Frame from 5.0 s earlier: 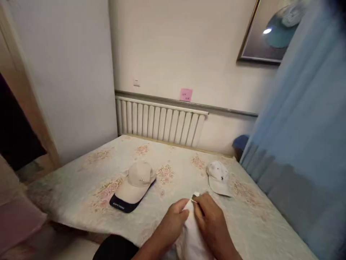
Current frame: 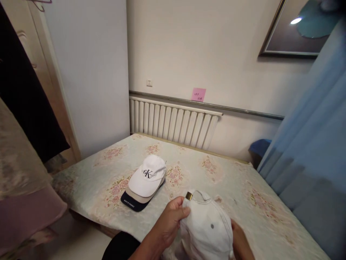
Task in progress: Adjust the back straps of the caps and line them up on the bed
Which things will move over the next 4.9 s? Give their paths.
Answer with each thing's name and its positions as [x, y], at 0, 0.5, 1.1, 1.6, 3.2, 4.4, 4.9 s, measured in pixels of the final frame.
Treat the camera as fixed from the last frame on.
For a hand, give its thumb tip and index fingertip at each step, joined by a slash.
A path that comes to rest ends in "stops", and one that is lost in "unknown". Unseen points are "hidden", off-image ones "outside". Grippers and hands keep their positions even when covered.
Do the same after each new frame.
white cap with small dark emblem: [205, 227] [206, 258] outside outside outside [172, 235] [167, 210]
left hand: [192, 211]/[193, 204] [209, 241]/[218, 218] [204, 253]/[215, 237] [204, 244]/[206, 239] [198, 242]/[197, 249] [172, 203]/[174, 198] [163, 189]/[167, 184]
right hand: [226, 214]/[225, 215] [209, 228]/[202, 217] [207, 237]/[200, 233] [214, 237]/[208, 234] [213, 224]/[211, 225] unknown

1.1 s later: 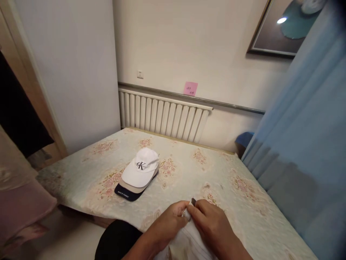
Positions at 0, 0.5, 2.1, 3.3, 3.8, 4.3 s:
white cap with small dark emblem: [188, 242] [194, 242] [188, 255] [164, 215] [159, 194] [143, 166]
left hand: [191, 225]/[201, 211] [192, 218]/[194, 215] [187, 216]/[186, 223] [164, 189]/[166, 184] [155, 177]/[159, 173] [138, 135]/[139, 135]
right hand: [194, 213]/[189, 211] [200, 212]/[196, 211] [200, 203]/[199, 205] unknown

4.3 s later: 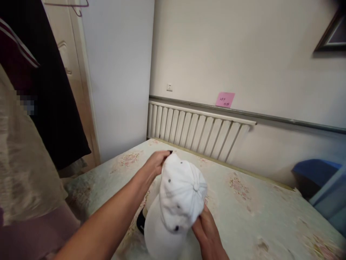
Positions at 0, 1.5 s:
white cap with small dark emblem: [178, 202] [180, 191]
left hand: [172, 156]/[172, 155] outside
right hand: [192, 206]/[191, 196] outside

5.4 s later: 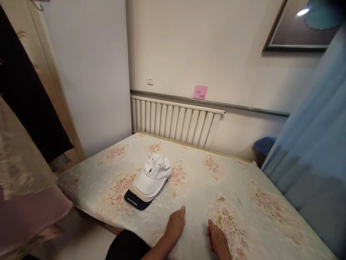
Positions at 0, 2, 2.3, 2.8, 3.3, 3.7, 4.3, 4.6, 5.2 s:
white cap with small dark emblem: [156, 170] [167, 182] [193, 218] [201, 231] [209, 258] outside [208, 236] [188, 217] [196, 223]
left hand: [183, 205]/[187, 220] [159, 174]/[159, 180] [185, 226]/[185, 229] [171, 218]/[182, 217] [184, 235]/[191, 228] [183, 234]/[185, 230] [204, 257]/[200, 251] [201, 250]/[197, 244] [196, 253]/[198, 254]
right hand: [210, 221]/[209, 235] [201, 220]/[200, 228] [210, 220]/[206, 207] [222, 223]/[207, 214] outside/[230, 233] [233, 245]/[228, 229] [192, 203]/[188, 201] [200, 217]/[195, 213] outside

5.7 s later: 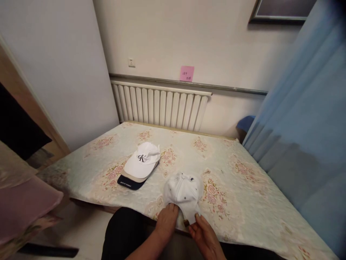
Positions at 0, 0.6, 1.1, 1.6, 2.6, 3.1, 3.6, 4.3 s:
left hand: [173, 214]/[178, 209] [179, 220]/[179, 220] [189, 212]/[187, 211] [191, 208]/[190, 209] [191, 212]/[189, 214] [191, 211]/[188, 213] [190, 213]/[186, 213] [188, 206]/[187, 209]
right hand: [197, 214]/[195, 213] [196, 208]/[199, 203] [195, 205]/[196, 201] [194, 206]/[194, 203] [193, 210]/[196, 211] [193, 213]/[196, 213] [189, 215]/[190, 216] [194, 211]/[191, 214]

